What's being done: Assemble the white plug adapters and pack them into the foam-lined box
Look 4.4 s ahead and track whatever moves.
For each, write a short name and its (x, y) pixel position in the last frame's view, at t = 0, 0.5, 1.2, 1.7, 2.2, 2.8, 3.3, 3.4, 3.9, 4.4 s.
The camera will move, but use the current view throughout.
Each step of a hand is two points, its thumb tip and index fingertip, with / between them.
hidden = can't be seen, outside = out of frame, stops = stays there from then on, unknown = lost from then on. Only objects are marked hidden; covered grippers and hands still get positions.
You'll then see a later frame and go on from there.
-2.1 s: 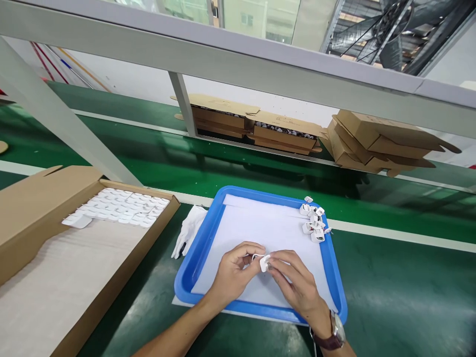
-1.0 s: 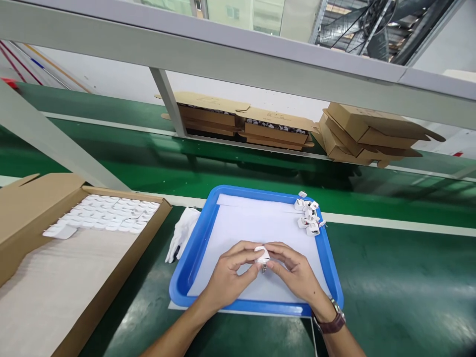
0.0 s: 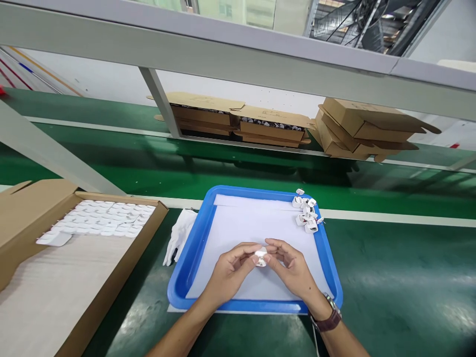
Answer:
white plug adapter: (260, 258) (256, 257) (32, 242) (56, 241) hidden hidden hidden hidden hidden hidden
white plug adapter: hidden hidden hidden hidden hidden (300, 203) (291, 207) (282, 227) (269, 259) (263, 258)
left hand: (260, 258)/(264, 249) (263, 265)/(262, 246) (72, 237)/(61, 226) (67, 246)/(63, 234) (81, 190)/(94, 192) (302, 207)/(303, 197) (294, 219)/(291, 196) (287, 239)/(287, 217) (268, 264)/(275, 256) (265, 266)/(269, 251)
right hand: (266, 256)/(264, 242) (269, 251)/(261, 245) (263, 257)/(258, 250) (260, 261)/(256, 254) (261, 261)/(261, 278) (264, 262)/(253, 262) (279, 246)/(266, 241) (294, 242)/(277, 235) (272, 257)/(269, 253) (277, 257)/(271, 242)

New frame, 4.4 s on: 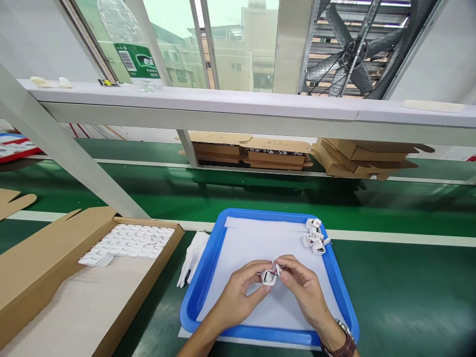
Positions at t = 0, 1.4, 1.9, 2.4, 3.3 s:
right hand: (282, 274)/(277, 261) (274, 282)/(268, 264) (277, 283)/(268, 268) (275, 284)/(268, 272) (274, 282)/(268, 267)

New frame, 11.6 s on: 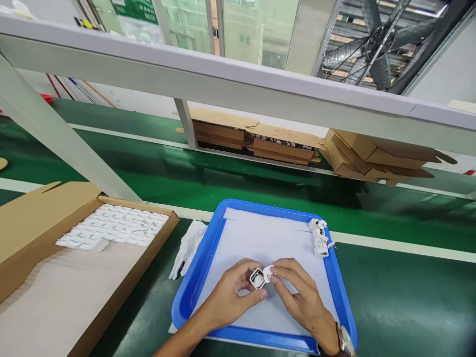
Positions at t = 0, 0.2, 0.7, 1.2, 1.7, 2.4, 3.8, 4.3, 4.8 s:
white plug adapter: (260, 278) (262, 278) (261, 277) (263, 280) (264, 282) (267, 283) (141, 240) (98, 247) (96, 252)
left hand: (266, 290)/(267, 271) (261, 277)/(265, 269) (260, 276)/(263, 268) (261, 280)/(268, 268) (263, 289)/(271, 271) (265, 292)/(275, 282) (144, 250)/(144, 231) (107, 250)/(104, 237) (82, 231)/(83, 226)
right hand: (277, 279)/(269, 272) (276, 284)/(270, 277) (274, 293)/(262, 283) (272, 294)/(266, 282) (271, 293)/(267, 274) (274, 292)/(269, 270) (269, 287)/(266, 274) (269, 290)/(262, 284) unknown

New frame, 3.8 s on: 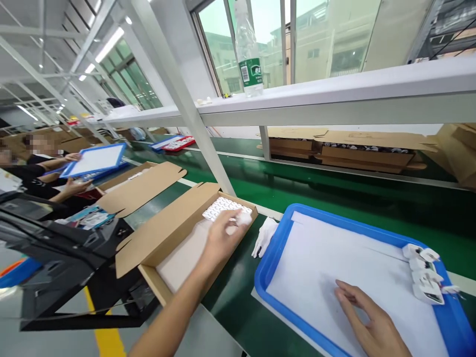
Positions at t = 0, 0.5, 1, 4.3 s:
white plug adapter: (242, 218) (218, 220) (221, 220) hidden
left hand: (244, 225)/(244, 213) (222, 222)/(221, 215) (218, 207)/(217, 204) (340, 296)/(346, 278)

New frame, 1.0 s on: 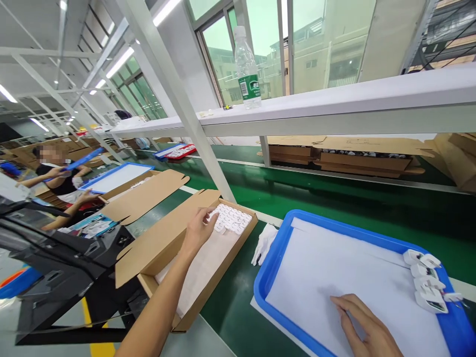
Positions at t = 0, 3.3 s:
left hand: (216, 214)/(215, 212) (338, 304)/(344, 285)

